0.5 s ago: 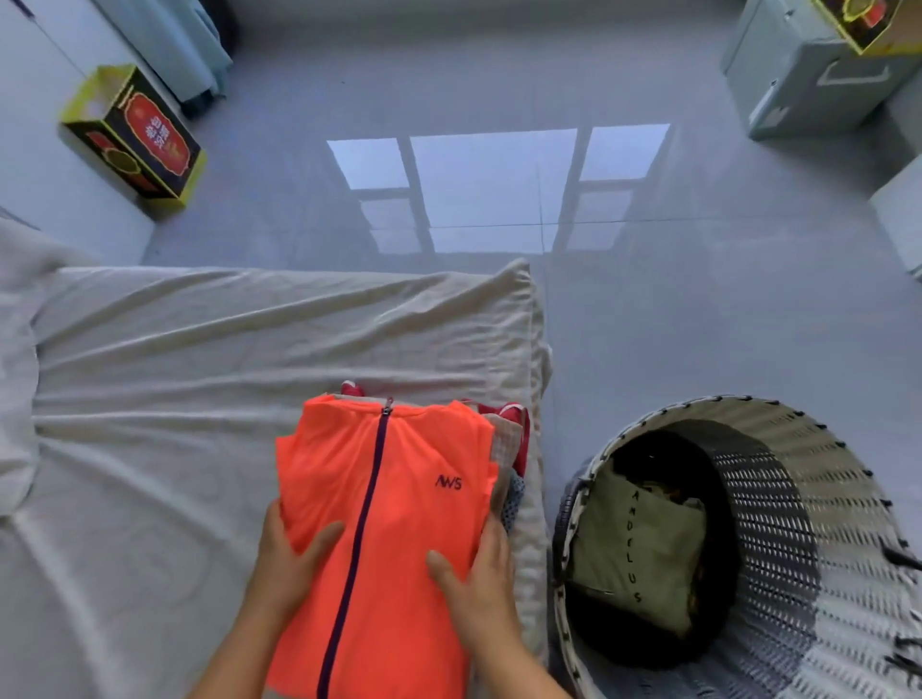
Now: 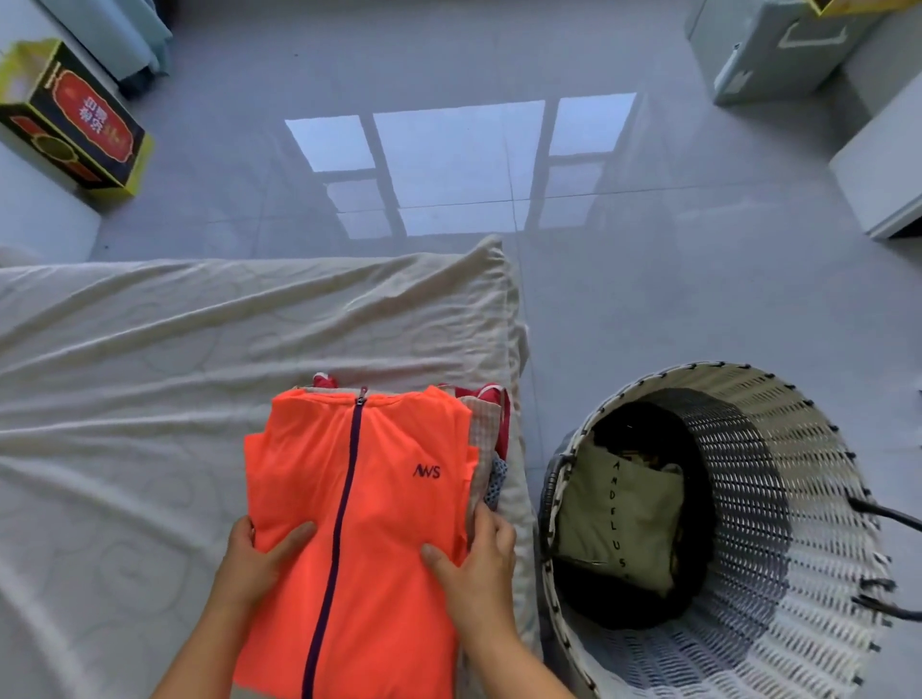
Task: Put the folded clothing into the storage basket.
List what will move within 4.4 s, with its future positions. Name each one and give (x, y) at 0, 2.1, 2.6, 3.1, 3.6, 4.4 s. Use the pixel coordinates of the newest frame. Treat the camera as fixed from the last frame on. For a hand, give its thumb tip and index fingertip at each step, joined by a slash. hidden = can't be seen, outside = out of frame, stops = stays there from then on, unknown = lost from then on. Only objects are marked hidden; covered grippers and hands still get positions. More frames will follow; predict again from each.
stack of folded clothes with orange zip jacket on top: (363, 540) (368, 543) (376, 535) (389, 550) (654, 553) (691, 548)
left hand: (326, 520)/(282, 509) (310, 517)/(300, 502) (326, 501)/(317, 486) (313, 520)/(316, 509) (615, 531)/(515, 461) (622, 474)/(595, 480)
right hand: (421, 541)/(470, 493) (435, 547)/(456, 515) (439, 538)/(485, 516) (480, 522)/(471, 501) (834, 583)/(736, 538) (767, 542)/(739, 556)

